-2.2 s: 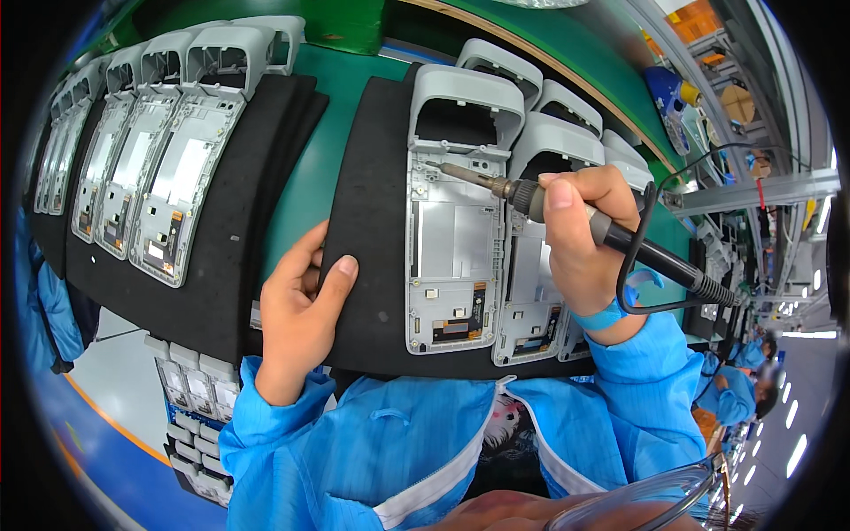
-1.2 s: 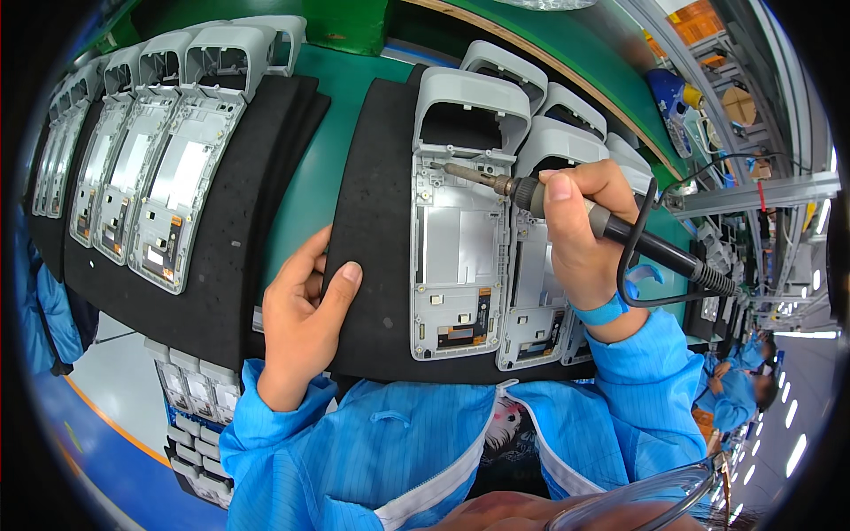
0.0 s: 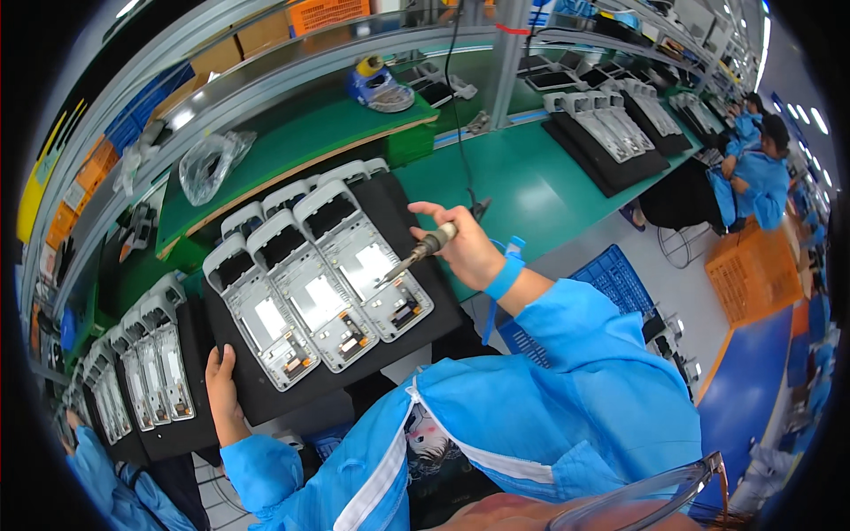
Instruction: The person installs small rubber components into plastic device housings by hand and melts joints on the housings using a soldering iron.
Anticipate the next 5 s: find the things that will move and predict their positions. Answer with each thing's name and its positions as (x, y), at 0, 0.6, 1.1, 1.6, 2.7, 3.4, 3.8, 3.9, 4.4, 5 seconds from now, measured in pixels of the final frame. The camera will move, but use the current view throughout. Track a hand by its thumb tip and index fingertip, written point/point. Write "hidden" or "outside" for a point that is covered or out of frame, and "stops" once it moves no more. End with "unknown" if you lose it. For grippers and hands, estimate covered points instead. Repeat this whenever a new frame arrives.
soldering iron: (440, 236) (501, 203) (576, 183) (594, 151) (388, 208) (390, 211) (390, 210) (390, 209) (357, 215) (317, 218)
black foam tray with three housings: (323, 289) (361, 289) (484, 242) (518, 198) (419, 174) stops
left hand: (227, 345)/(224, 343) (243, 348)/(241, 323) (400, 263)/(394, 251) (455, 213)/(443, 212) (233, 354)/(225, 341) (237, 353)/(233, 343) (237, 354)/(233, 344) (237, 354)/(233, 344) (239, 355)/(237, 347) (243, 352)/(243, 347)
right hand: (443, 213)/(415, 216) (501, 179)/(466, 178) (580, 169)/(557, 169) (603, 132)/(583, 128) (370, 198)/(379, 207) (375, 201)/(387, 206) (375, 201)/(385, 207) (374, 201)/(386, 206) (348, 203)/(359, 208) (301, 214)/(314, 216)

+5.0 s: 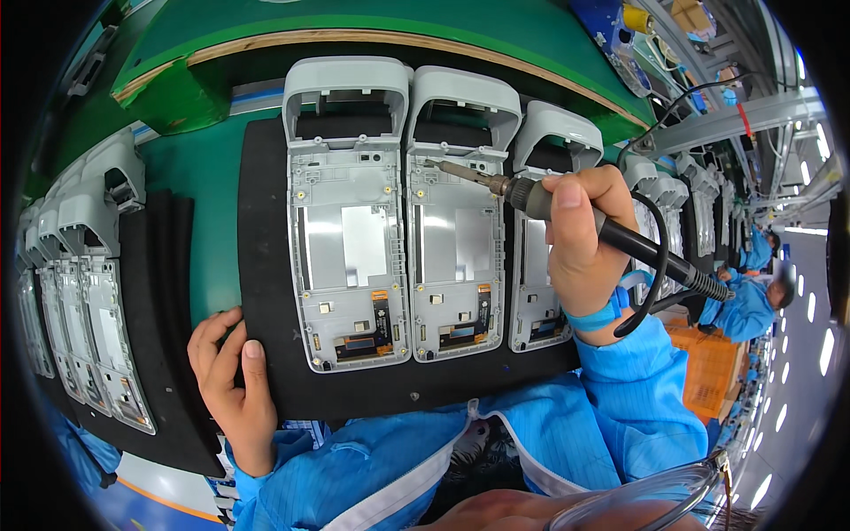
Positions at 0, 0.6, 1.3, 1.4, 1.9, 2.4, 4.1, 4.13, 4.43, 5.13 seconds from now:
soldering iron: (582, 219) (579, 218) (492, 207) (481, 198) (467, 194) (464, 191) (691, 333) (697, 335) (703, 322) (699, 276)
black foam tray with three housings: (432, 255) (432, 255) (432, 255) (432, 255) (432, 255) (432, 255) (560, 299) (585, 300) (631, 301) (646, 259)
left hand: (251, 344)/(248, 325) (251, 344)/(247, 324) (260, 341)/(254, 323) (261, 342)/(254, 323) (259, 343)/(252, 323) (257, 340)/(252, 321) (339, 312)/(295, 256) (379, 321)/(318, 254) (553, 324)/(532, 280) (616, 273)/(587, 243)
right hand: (556, 189)/(551, 193) (552, 186)/(548, 193) (439, 177)/(454, 183) (425, 173)/(442, 176) (412, 166)/(428, 170) (410, 164)/(428, 168) (713, 316)/(701, 265) (721, 319)/(710, 269) (720, 308)/(715, 280) (713, 271)/(708, 253)

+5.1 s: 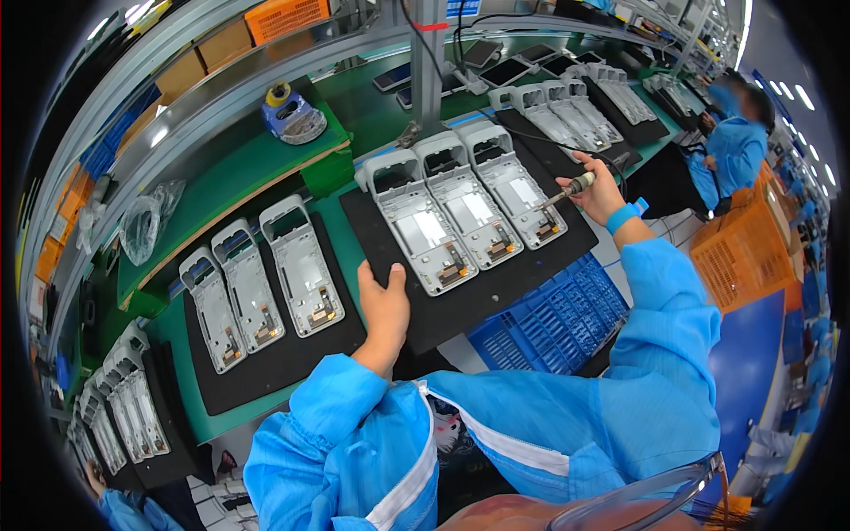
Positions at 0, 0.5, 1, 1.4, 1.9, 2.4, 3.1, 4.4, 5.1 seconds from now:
soldering iron: (580, 182) (548, 207) (283, 234) (308, 229) (315, 237) (314, 239) (310, 240) (255, 254) (216, 276)
black foam tray with three housings: (467, 223) (447, 199) stops
left hand: (400, 264)/(377, 256) (385, 271)/(370, 266) (190, 376)/(185, 364) (218, 385)/(201, 363) stops
right hand: (588, 164)/(573, 152) (552, 173)/(526, 200) (264, 223)/(281, 237) (290, 220)/(303, 232) (299, 226)/(310, 237) (296, 228)/(311, 236) (295, 227)/(308, 237) (241, 249)/(254, 256) (204, 275)/(216, 276)

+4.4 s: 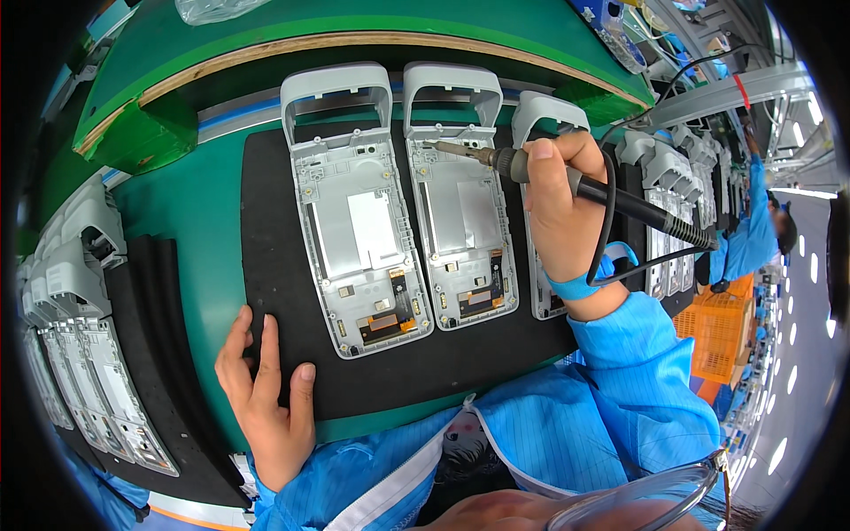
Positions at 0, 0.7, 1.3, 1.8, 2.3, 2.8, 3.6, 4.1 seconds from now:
soldering iron: (568, 179) (503, 184) (461, 167) (459, 168) (555, 173) (569, 181) (656, 234) (614, 232)
black foam tray with three housings: (438, 246) (438, 246) (438, 246) (438, 246) (438, 246) (438, 246) (442, 246) (430, 224)
right hand: (532, 145)/(535, 167) (445, 153)/(462, 166) (398, 139)/(421, 159) (397, 141)/(420, 158) (532, 130)/(522, 152) (532, 146)/(535, 164) (691, 213)/(640, 179) (637, 223)/(607, 193)

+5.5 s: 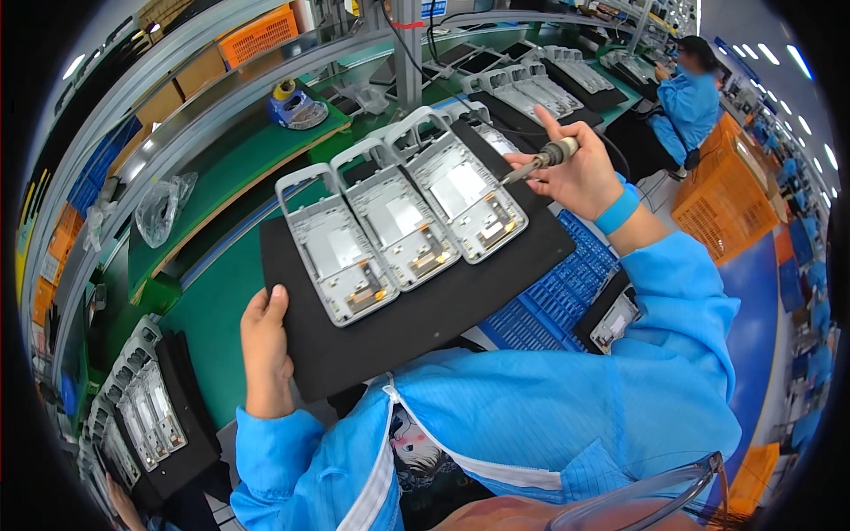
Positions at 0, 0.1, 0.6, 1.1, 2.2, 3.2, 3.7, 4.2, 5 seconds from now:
soldering iron: (560, 150) (578, 145) (568, 136) (609, 132) (535, 172) (561, 142) (574, 127) (515, 39) (275, 265)
black foam tray with three housings: (405, 246) (433, 224) (468, 186) (461, 190) (461, 183) (476, 157) (480, 158) (483, 170) (483, 170)
left hand: (280, 286)/(291, 282) (309, 261)/(319, 258) (393, 209)/(387, 209) (398, 210)/(379, 212) (399, 212)/(377, 220) (444, 180)/(408, 191) (459, 194)/(432, 188) (259, 310)/(272, 290) (164, 462)/(168, 444)
right hand: (563, 127)/(534, 110) (583, 127)/(559, 106) (577, 124)/(566, 113) (617, 109)/(585, 92) (558, 155)/(546, 140) (548, 127)/(545, 119) (580, 95)/(572, 111) outside/(469, 35) (273, 237)/(265, 256)

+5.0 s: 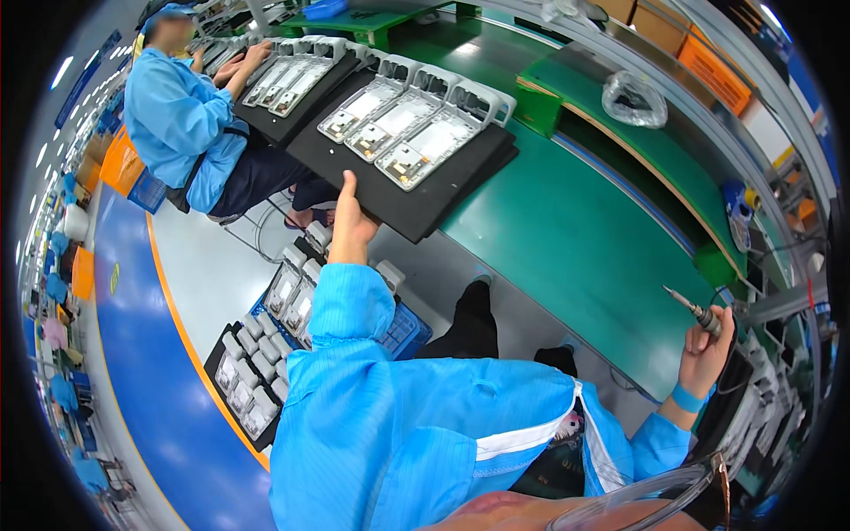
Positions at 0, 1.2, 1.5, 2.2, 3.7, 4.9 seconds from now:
soldering iron: (708, 320) (713, 363) (724, 384) (718, 386) (730, 339) (718, 339)
stack of black foam trays with housings: (401, 141) (444, 193) (540, 243) (626, 293) (614, 313) (612, 317)
left hand: (348, 169)/(375, 168) (419, 249)/(422, 238) (513, 314)/(515, 298) (617, 387)/(597, 404) (573, 223)/(566, 200) (572, 224)/(565, 200)
right hand: (732, 315)/(715, 308) (732, 357)/(719, 353) (743, 382)/(730, 373) (739, 388)/(724, 368) (731, 320)/(724, 329) (717, 323)/(716, 331)

